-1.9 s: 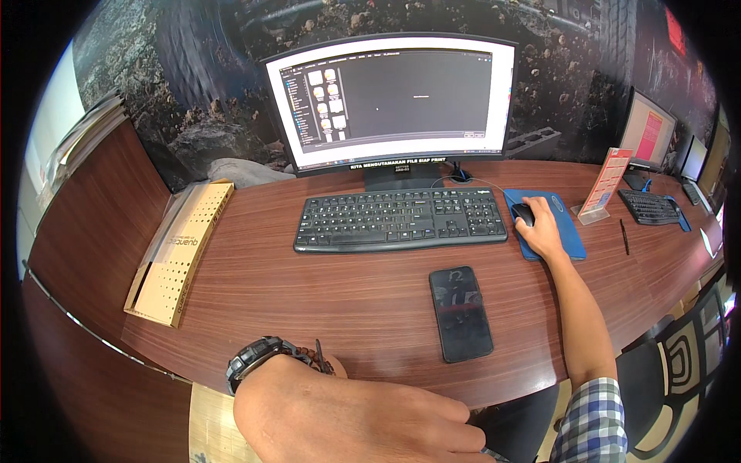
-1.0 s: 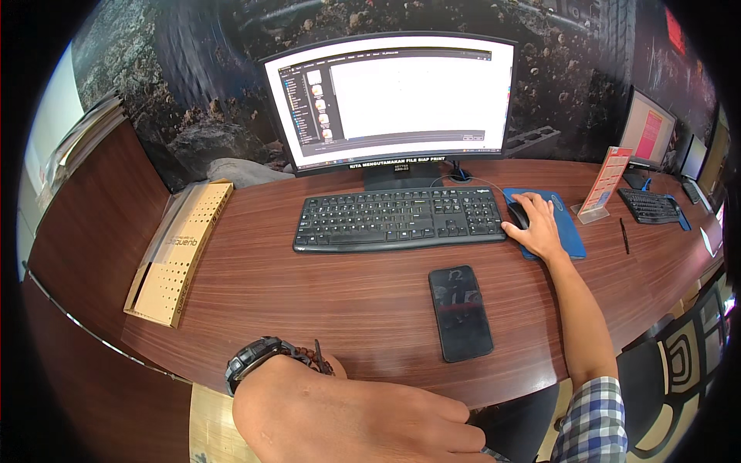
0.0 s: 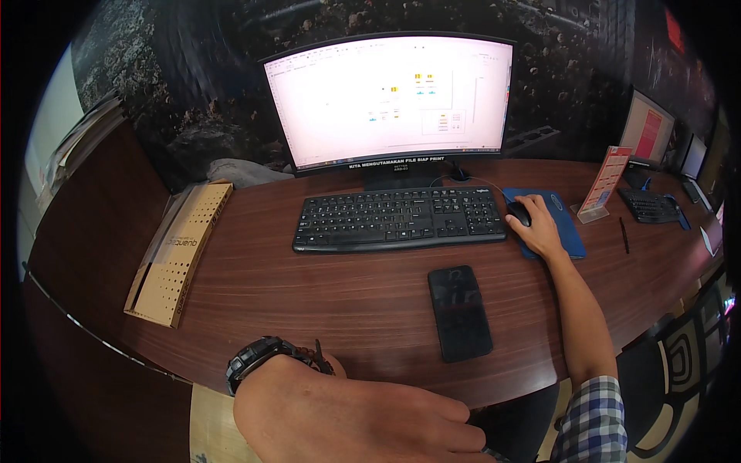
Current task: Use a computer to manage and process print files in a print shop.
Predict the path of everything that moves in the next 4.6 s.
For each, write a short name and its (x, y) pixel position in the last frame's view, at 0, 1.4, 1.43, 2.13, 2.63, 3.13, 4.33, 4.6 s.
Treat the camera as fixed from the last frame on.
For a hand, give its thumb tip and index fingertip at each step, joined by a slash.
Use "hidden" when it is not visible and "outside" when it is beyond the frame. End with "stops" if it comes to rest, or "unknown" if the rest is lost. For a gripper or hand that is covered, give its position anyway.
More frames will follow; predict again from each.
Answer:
right hand: (510, 218)/(518, 199) (501, 226)/(504, 210) (502, 225)/(504, 210) (517, 220)/(518, 203) stops

